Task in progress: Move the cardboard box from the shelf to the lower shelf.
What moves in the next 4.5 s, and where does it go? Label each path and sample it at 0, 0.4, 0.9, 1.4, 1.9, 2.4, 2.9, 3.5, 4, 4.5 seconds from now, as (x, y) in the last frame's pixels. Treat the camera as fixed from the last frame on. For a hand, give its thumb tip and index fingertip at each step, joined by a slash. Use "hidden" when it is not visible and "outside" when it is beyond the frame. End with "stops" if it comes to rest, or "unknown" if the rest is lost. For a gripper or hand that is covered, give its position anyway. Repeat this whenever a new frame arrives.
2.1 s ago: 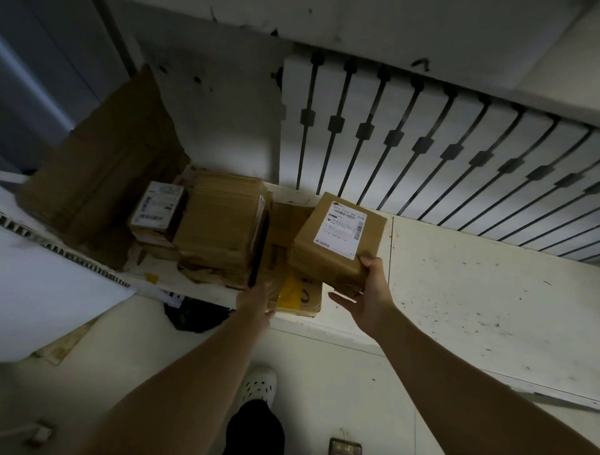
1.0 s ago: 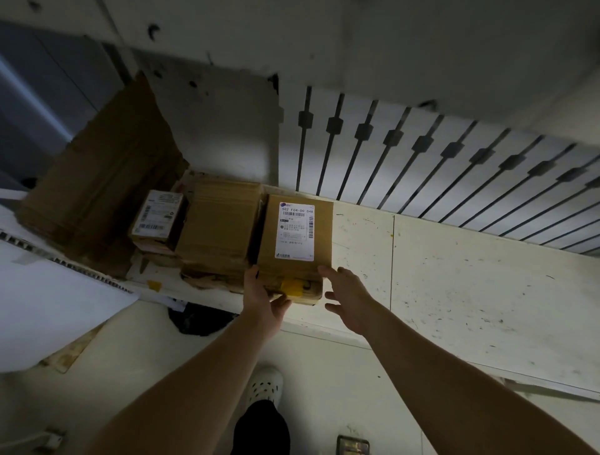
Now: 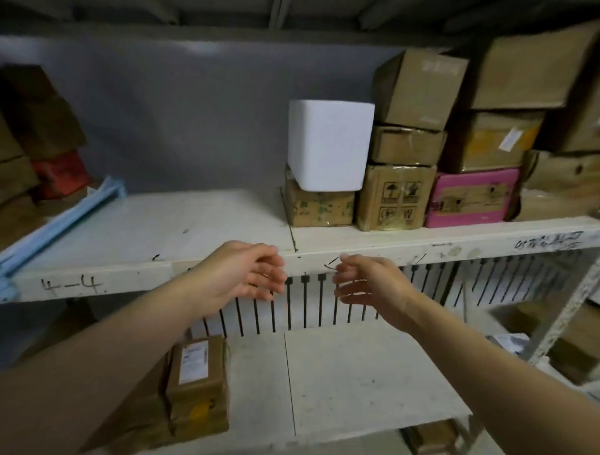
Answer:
white foam box with pink label: (330, 144) (330, 144) (324, 152) (316, 144) (279, 139) (266, 156) (252, 172) (254, 179) (244, 168) (232, 167)
cardboard box with green print: (321, 205) (321, 205) (321, 205) (321, 205) (321, 205) (321, 205) (311, 194) (306, 197) (301, 192) (307, 168)
left hand: (276, 249)/(283, 266) (275, 142)/(273, 170) (281, 105)/(283, 155) (264, 86)/(290, 142) (227, 111)/(254, 124) (212, 131)/(245, 140) (208, 148)/(229, 159) (214, 153)/(230, 162) (213, 145)/(214, 155) (196, 154)/(199, 159)
right hand: (341, 256)/(335, 272) (360, 157)/(370, 157) (329, 95)/(366, 95) (317, 90)/(333, 98) (300, 88)/(299, 101) (305, 90)/(290, 116) (300, 176)/(328, 182) (304, 177)/(322, 194) (305, 170)/(313, 187) (321, 152)/(323, 162)

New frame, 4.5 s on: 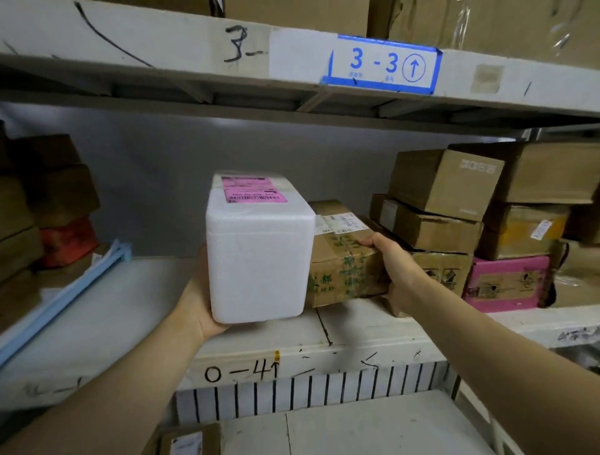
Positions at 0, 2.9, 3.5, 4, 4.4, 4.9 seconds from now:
white foam box with pink label: (260, 249) hidden hidden hidden outside outside
cardboard box with green print: (343, 255) (255, 442) outside outside outside outside
right hand: (359, 240)/(357, 247) (277, 448)/(270, 447) outside unknown

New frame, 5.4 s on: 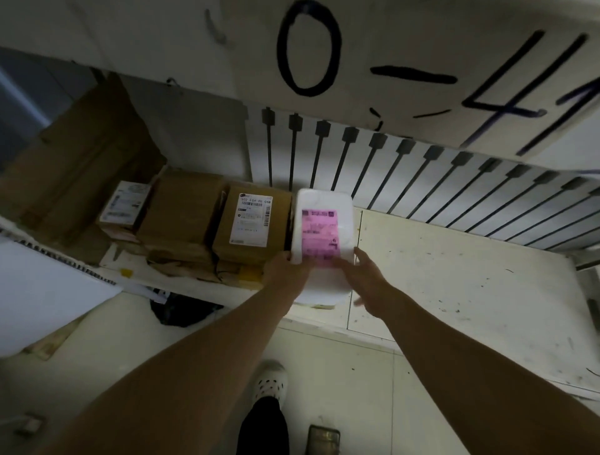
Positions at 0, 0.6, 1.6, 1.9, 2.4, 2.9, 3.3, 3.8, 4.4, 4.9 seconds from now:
white foam box with pink label: (322, 242) (314, 237) (538, 269) stops
left hand: (318, 257)/(310, 262) (308, 269)/(295, 273) unknown
right hand: (328, 255)/(339, 250) (331, 261)/(339, 260) outside unknown

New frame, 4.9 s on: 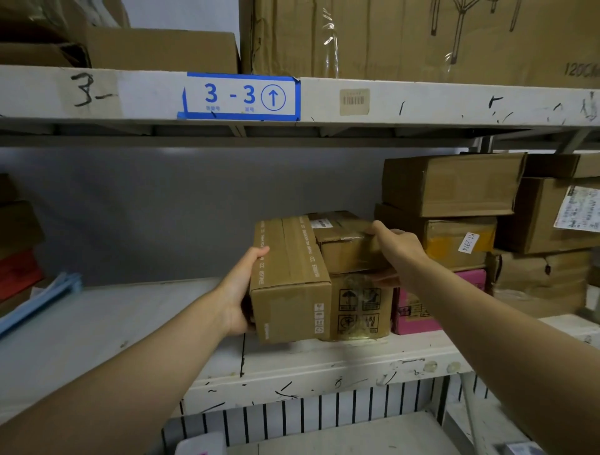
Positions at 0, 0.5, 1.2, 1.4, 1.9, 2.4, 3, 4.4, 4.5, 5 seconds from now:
long cardboard box with printed tape: (289, 278) (263, 279) (75, 393) outside outside outside outside outside outside outside
flat cardboard box with small barcode label: (347, 242) (334, 226) (173, 302) (98, 379) outside outside outside outside stops
left hand: (276, 247)/(286, 277) (247, 255)/(263, 277) (23, 399)/(75, 396) outside outside outside outside outside outside outside
right hand: (366, 226)/(376, 234) (349, 235)/(352, 239) (208, 325)/(217, 303) (158, 407)/(167, 371) outside outside outside outside outside outside

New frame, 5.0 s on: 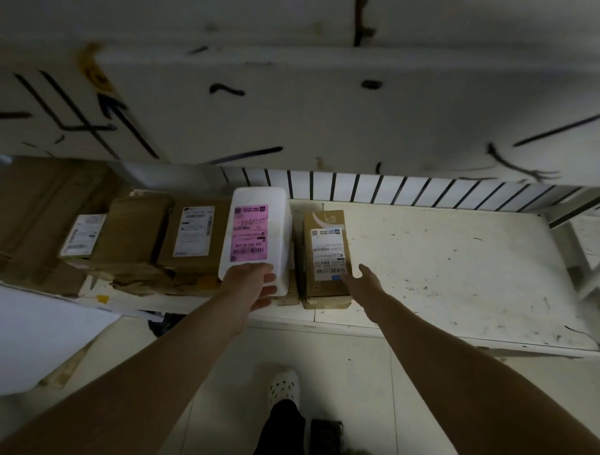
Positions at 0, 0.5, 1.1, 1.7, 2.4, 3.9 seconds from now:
left hand: (271, 268)/(272, 270) (382, 290)/(387, 290) unknown
right hand: (343, 272)/(359, 264) (431, 279)/(422, 278) unknown

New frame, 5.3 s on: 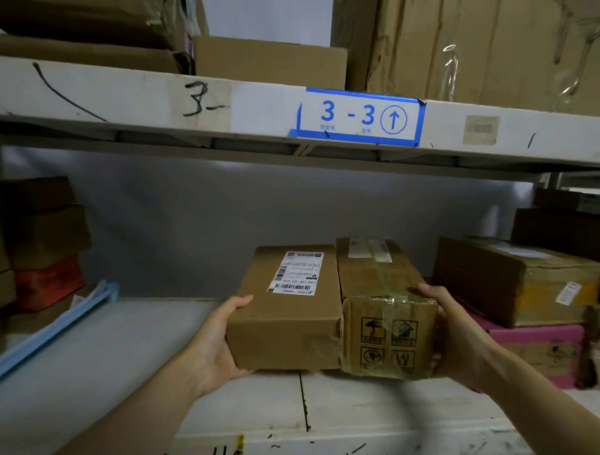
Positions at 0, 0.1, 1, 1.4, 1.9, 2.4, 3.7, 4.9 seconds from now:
taped cardboard box with handling symbols: (384, 308) (383, 307) (286, 425) outside outside outside outside outside
wide cardboard box with shipping label: (286, 306) (284, 304) outside hidden outside outside outside outside
left hand: (255, 298)/(263, 307) (249, 298)/(258, 305) outside unknown
right hand: (417, 289)/(399, 313) (415, 289)/(399, 310) (355, 378)/(301, 378) outside outside outside outside outside

